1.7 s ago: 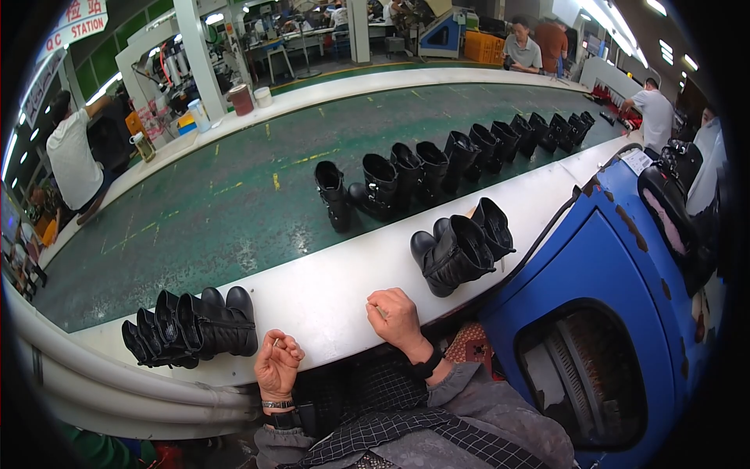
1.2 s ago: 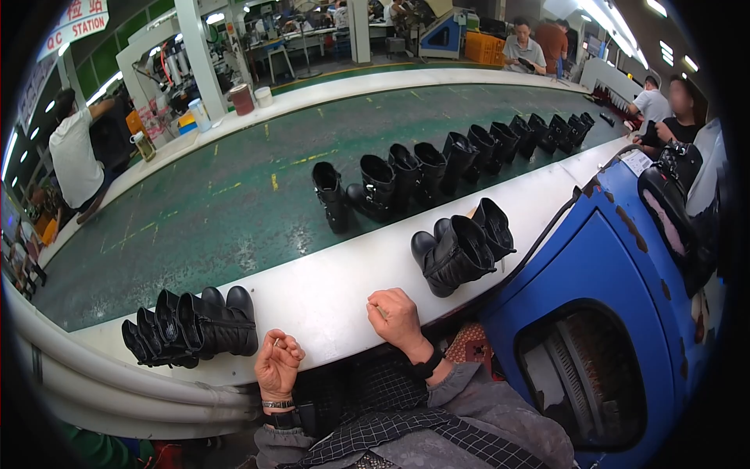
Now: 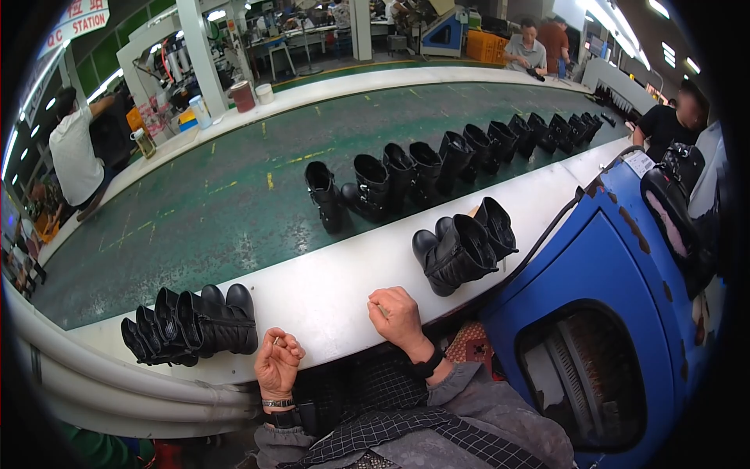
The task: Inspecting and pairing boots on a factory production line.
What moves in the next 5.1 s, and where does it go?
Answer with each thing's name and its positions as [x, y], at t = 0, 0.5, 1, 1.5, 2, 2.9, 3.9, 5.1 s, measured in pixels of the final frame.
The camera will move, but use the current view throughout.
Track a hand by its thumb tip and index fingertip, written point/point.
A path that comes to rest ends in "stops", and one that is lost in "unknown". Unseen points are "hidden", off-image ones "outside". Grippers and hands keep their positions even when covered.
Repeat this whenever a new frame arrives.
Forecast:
black boot with side zipper: hidden hidden hidden hidden [589, 429] [589, 429] [422, 357] [331, 345]
right hand: [374, 304]/[375, 303] [374, 304]/[375, 303] [376, 303]/[376, 302] [347, 268]/[355, 231] [303, 211]/[319, 191] [580, 414]/[566, 410] [453, 349]/[424, 338] unknown

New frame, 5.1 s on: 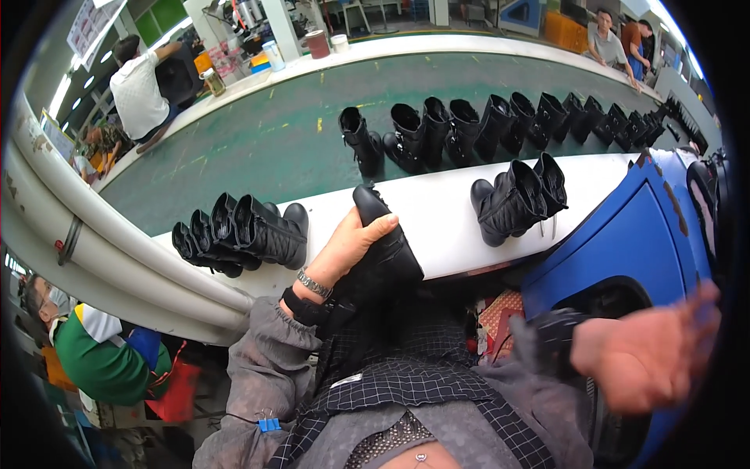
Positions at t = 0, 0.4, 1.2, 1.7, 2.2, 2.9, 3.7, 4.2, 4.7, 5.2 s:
black boot with side zipper: [375, 264] [379, 259] [396, 242] [363, 207] [296, 139] [278, 157] stops
black quilted boot with buckles: [361, 142] [361, 142] [361, 142] [361, 142] [361, 142] [361, 142] [361, 142] [352, 143] [343, 245] [323, 245]
left hand: [393, 215]/[388, 208] [401, 216]/[381, 211] [362, 295]/[352, 263] [351, 205]/[357, 216] [286, 137]/[282, 153] [350, 197]/[342, 189] [343, 256]/[341, 252] [338, 254]/[334, 249] [380, 270]/[360, 257] [340, 263]/[326, 244]

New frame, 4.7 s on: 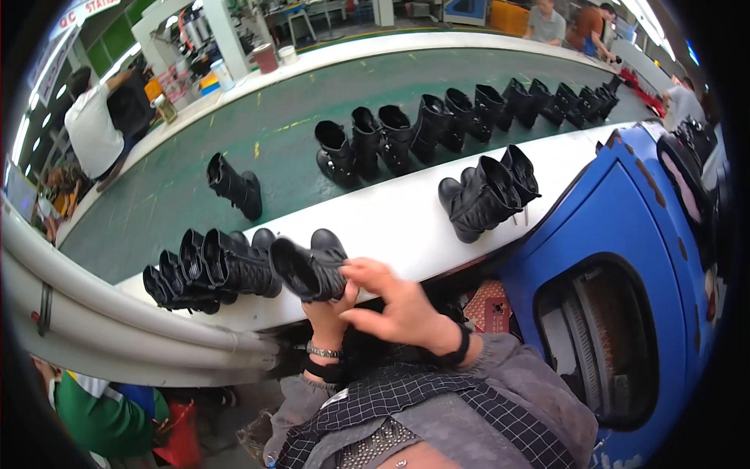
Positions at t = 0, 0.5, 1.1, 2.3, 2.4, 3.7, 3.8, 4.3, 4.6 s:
black quilted boot with buckles: [311, 266] [287, 267] [284, 266] [309, 280] [309, 279] [327, 268] [334, 277] [327, 282] [304, 283]
black quilted boot with buckles: [476, 199] [476, 199] [461, 199] [381, 259] [381, 258] [360, 258] [362, 265] [360, 277] [339, 289]
left hand: [352, 284]/[330, 274] [311, 283]/[295, 266] [314, 282]/[299, 263] [316, 287]/[321, 277] [316, 287]/[320, 277] [315, 258]/[310, 247] [321, 265]/[303, 241] [314, 273]/[327, 245] [303, 258]/[330, 244]
right hand: [354, 309]/[354, 266] [463, 235]/[493, 217] [434, 227]/[453, 212] [399, 272]/[384, 266] [399, 272]/[383, 266] [372, 251]/[362, 235] [375, 264]/[369, 232] [359, 277]/[372, 231] [340, 281]/[368, 231]

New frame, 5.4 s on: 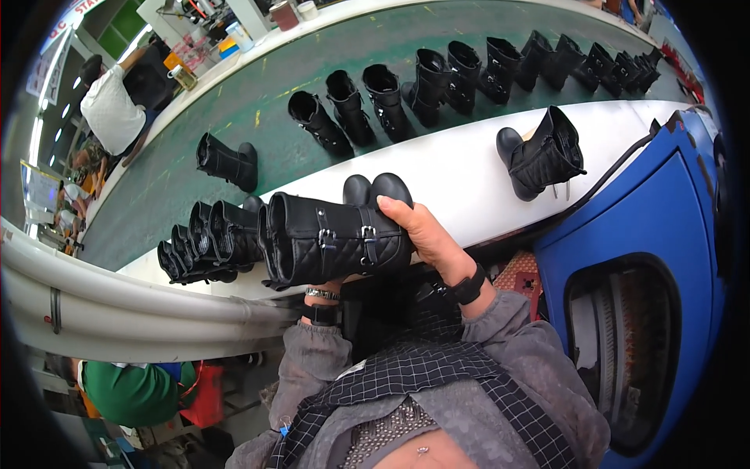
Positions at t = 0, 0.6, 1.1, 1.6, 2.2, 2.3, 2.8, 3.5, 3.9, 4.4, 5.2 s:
black quilted boot with buckles: [349, 197] [279, 218] [282, 217] [277, 207] [274, 230] [274, 230] [275, 225] [288, 219] [312, 214] [310, 200] [254, 200]
black quilted boot with buckles: [340, 238] [351, 222] [355, 219] [346, 214] [339, 211] [341, 210] [345, 207] [364, 219] [384, 223] [381, 223] [355, 229]
left hand: [356, 254]/[356, 242] [322, 225]/[337, 212] [328, 228]/[350, 217] [340, 233]/[354, 214] [348, 243]/[357, 221] [350, 244]/[357, 222] [330, 223]/[352, 211] [340, 232]/[354, 218] [336, 229]/[354, 223] [336, 232]/[346, 225] [328, 265]/[313, 238]
right hand: [383, 198]/[370, 211] [394, 193]/[375, 211] [397, 191]/[377, 210] [400, 192]/[376, 211] [396, 196]/[375, 212] [396, 197]/[375, 212] [400, 198]/[377, 212] [408, 190]/[405, 197] [432, 205]/[426, 192] [432, 240]/[434, 227] [440, 237]/[442, 236]

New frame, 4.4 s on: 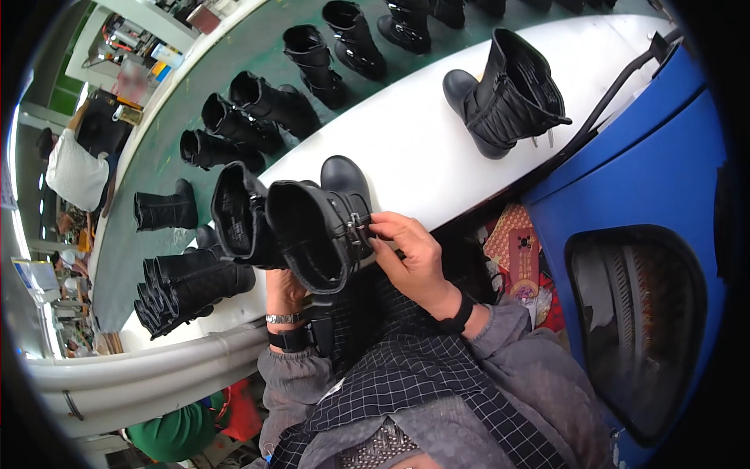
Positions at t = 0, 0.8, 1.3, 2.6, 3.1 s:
black quilted boot with buckles: [248, 220] [198, 237] [216, 227] [322, 206] [332, 243]
black quilted boot with buckles: [322, 229] [297, 242] [300, 239] [402, 201] [396, 309]
left hand: [283, 246]/[294, 234] [291, 277]/[269, 253] [286, 259]/[279, 241] [287, 231]/[307, 219] [287, 239]/[310, 227]
right hand: [379, 239]/[376, 226] [384, 237]/[386, 235] [371, 256]/[385, 219] [382, 187]/[363, 177] [326, 220]/[318, 208]

